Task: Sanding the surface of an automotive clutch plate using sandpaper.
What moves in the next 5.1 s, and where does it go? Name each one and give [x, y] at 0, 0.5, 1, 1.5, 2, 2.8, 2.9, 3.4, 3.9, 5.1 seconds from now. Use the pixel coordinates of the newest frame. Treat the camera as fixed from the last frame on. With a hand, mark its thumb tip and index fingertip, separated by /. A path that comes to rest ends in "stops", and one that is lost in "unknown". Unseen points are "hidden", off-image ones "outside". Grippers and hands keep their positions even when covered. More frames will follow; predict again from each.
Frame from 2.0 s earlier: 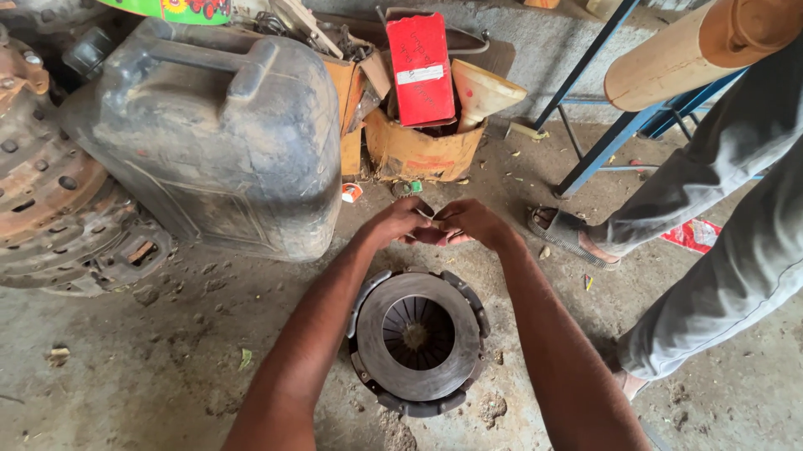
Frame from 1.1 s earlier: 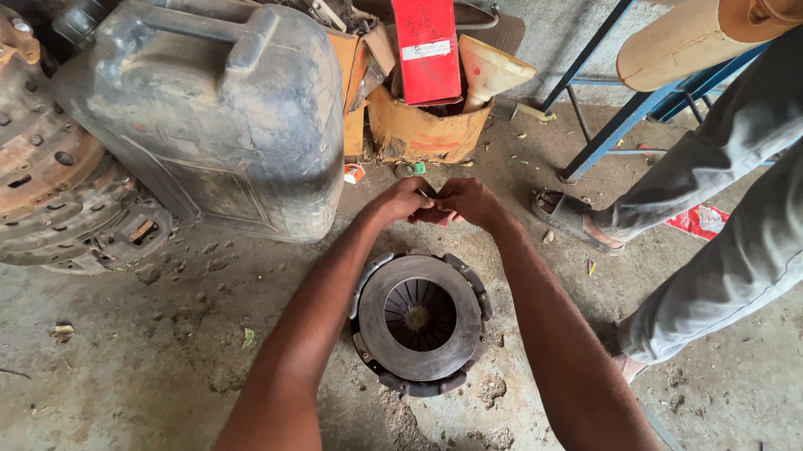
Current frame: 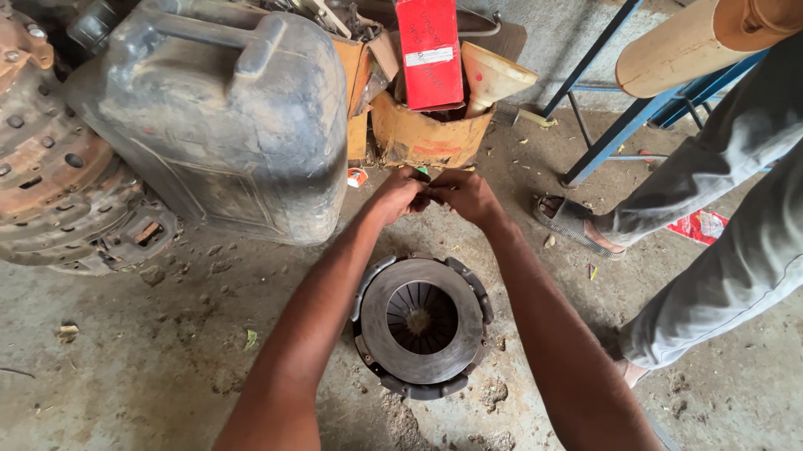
left hand: [426, 185]/[429, 182] [433, 186]/[436, 183] [430, 176]/[431, 184] [428, 177]/[428, 175] [438, 184]/[437, 178] [431, 204]/[427, 195] [424, 209]/[423, 204] [430, 219]/[426, 220] [428, 202]/[424, 200] [437, 188]/[433, 204]
right hand: [433, 191]/[432, 190] [439, 190]/[436, 190] [436, 186]/[433, 185] [441, 182]/[435, 180] [442, 190]/[442, 185] [437, 201]/[432, 193] [431, 203]/[425, 195] [435, 202]/[427, 195] [439, 195]/[430, 171] [423, 204]/[433, 181]

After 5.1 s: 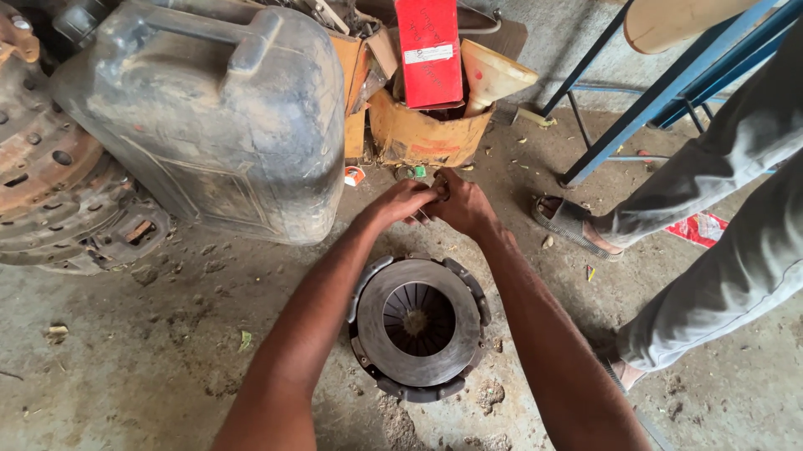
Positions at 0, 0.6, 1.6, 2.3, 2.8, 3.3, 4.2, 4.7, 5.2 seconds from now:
reddish-brown sandpaper piece: [433, 200] [422, 198] hidden [404, 168] [408, 202] [413, 203] [435, 123] [447, 144] [452, 162]
left hand: [441, 191]/[437, 206] [424, 204]/[413, 215] [391, 225]/[386, 209] [409, 175]/[398, 177] [411, 207]/[394, 208] [412, 214]/[397, 213] [439, 133]/[423, 99] [447, 157]/[440, 126] [449, 170]/[443, 133]
right hand: [427, 206]/[438, 184] [415, 222]/[426, 197] [402, 217]/[413, 182] [468, 162]/[505, 121] [456, 238]/[459, 223] [440, 225]/[442, 212] [483, 130]/[524, 96] [475, 132]/[518, 102] [469, 153]/[507, 121]

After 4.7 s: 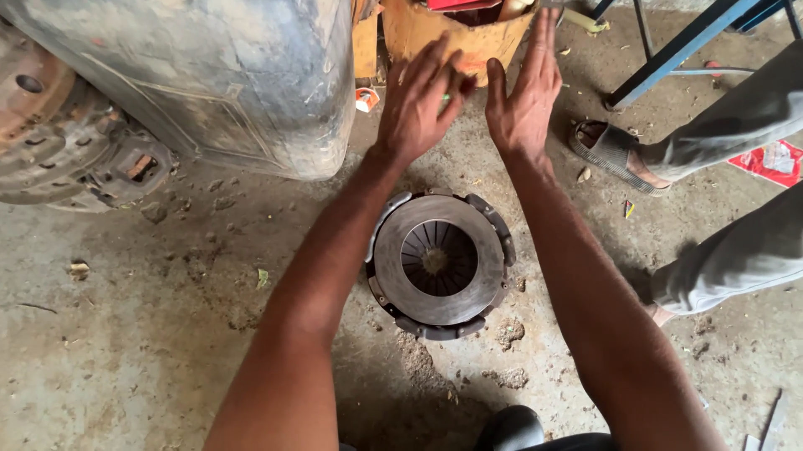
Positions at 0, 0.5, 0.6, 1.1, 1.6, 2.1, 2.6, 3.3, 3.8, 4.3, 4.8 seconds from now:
reddish-brown sandpaper piece: [459, 73] [464, 97] [458, 99] [446, 95] [447, 116] [455, 122] [469, 116] [463, 120] [454, 112] [447, 114] [446, 126]
left hand: [459, 89]/[451, 48] [460, 107]/[453, 59] [461, 106]/[455, 60] [455, 104]/[439, 70] [449, 128]/[441, 88] [445, 137]/[448, 91] [441, 144]/[449, 96] [439, 143]/[452, 131] [458, 126]/[446, 126] [460, 127]/[447, 119] [458, 133]/[446, 131]
right hand: [495, 56]/[553, 13] [485, 84]/[537, 40] [486, 81]/[538, 38] [516, 76]/[574, 36] [459, 112]/[452, 110] [464, 120]/[458, 111] [494, 105]/[490, 95] [482, 106]/[472, 98] [470, 109]/[459, 102] [464, 115]/[458, 110] [456, 123]/[450, 122]

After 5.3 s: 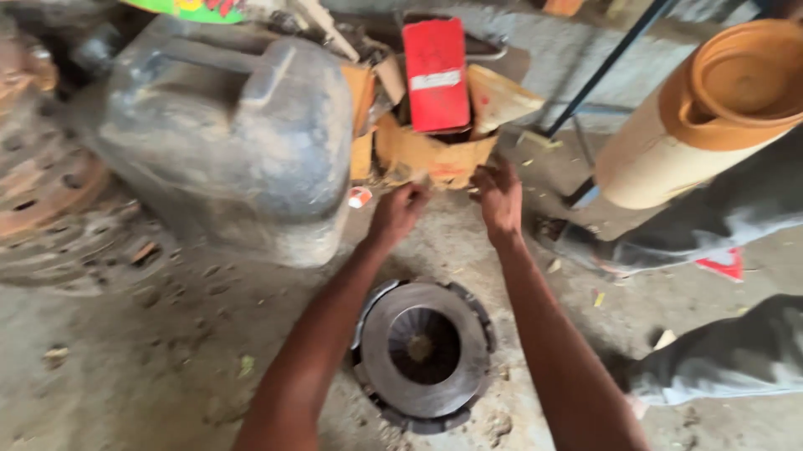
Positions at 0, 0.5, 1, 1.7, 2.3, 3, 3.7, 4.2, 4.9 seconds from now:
reddish-brown sandpaper piece: [420, 184] [421, 178] [423, 194] [428, 200] [402, 276] [374, 333] [393, 281] [392, 282] [372, 317]
left hand: [426, 194]/[421, 193] [418, 188]/[416, 179] [420, 193]/[423, 196] [417, 188]/[414, 197] [376, 240]/[378, 236] [380, 284]/[379, 281] [381, 279]/[379, 277] [379, 277]/[382, 274] [385, 293]/[382, 293]
right hand: [477, 173]/[485, 155] [595, 147]/[641, 137] [443, 191]/[435, 174] [449, 206]/[439, 190] [403, 276]/[397, 272] [389, 341]/[378, 330] [395, 300]/[387, 289] [397, 301]/[388, 292] [373, 289]/[347, 276]

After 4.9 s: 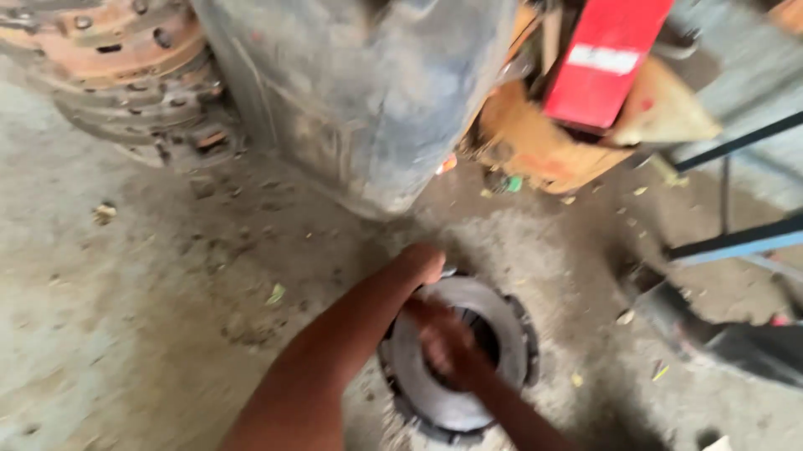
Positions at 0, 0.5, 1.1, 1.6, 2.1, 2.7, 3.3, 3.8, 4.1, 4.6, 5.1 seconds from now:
reddish-brown sandpaper piece: [414, 304] [451, 260] [421, 284] [460, 259] [471, 266] [434, 290] [427, 294] [423, 287] [417, 294] [435, 281] [469, 261]
left hand: [431, 274]/[427, 272] [435, 252]/[435, 249] [437, 256]/[440, 253] [437, 253]/[443, 249] [434, 256]/[446, 246] [435, 255]/[451, 246] [434, 256]/[449, 249] [435, 262]/[449, 250] [434, 262]/[452, 253] [435, 258]/[452, 250] [433, 260]/[445, 253]
right hand: [424, 273]/[401, 250] [438, 306]/[417, 279] [442, 300]/[418, 284] [458, 296]/[439, 276] [437, 324]/[421, 297] [435, 306]/[427, 303] [433, 321]/[424, 306] [428, 307]/[424, 294] [421, 315]/[416, 306] [434, 306]/[431, 294] [462, 280]/[456, 265]

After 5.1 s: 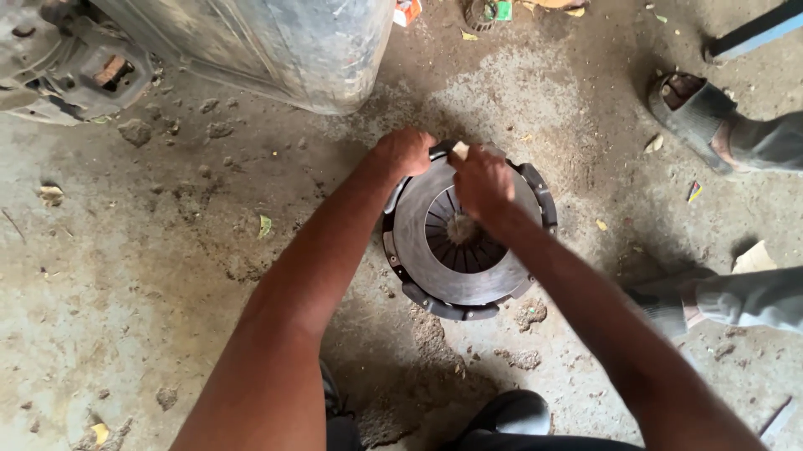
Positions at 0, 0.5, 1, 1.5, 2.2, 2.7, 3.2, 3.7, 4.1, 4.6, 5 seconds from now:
reddish-brown sandpaper piece: [459, 152] [414, 184] [408, 193] [428, 179] [424, 180] [432, 173] [410, 204] [403, 224] [405, 209] [417, 188] [408, 206]
left hand: [419, 158]/[433, 146] [421, 158]/[438, 145] [420, 161]/[439, 142] [424, 164]/[438, 147] [423, 163]/[438, 145] [427, 168]/[442, 142] [426, 163]/[446, 143] stops
right hand: [455, 177]/[446, 160] [428, 202]/[424, 188] [419, 211]/[403, 196] [438, 208]/[419, 191] [423, 209]/[413, 192] [436, 197]/[422, 184] [421, 226]/[402, 209] [418, 240]/[392, 220] [418, 227]/[401, 215] [420, 211]/[402, 200] [411, 230]/[395, 224]

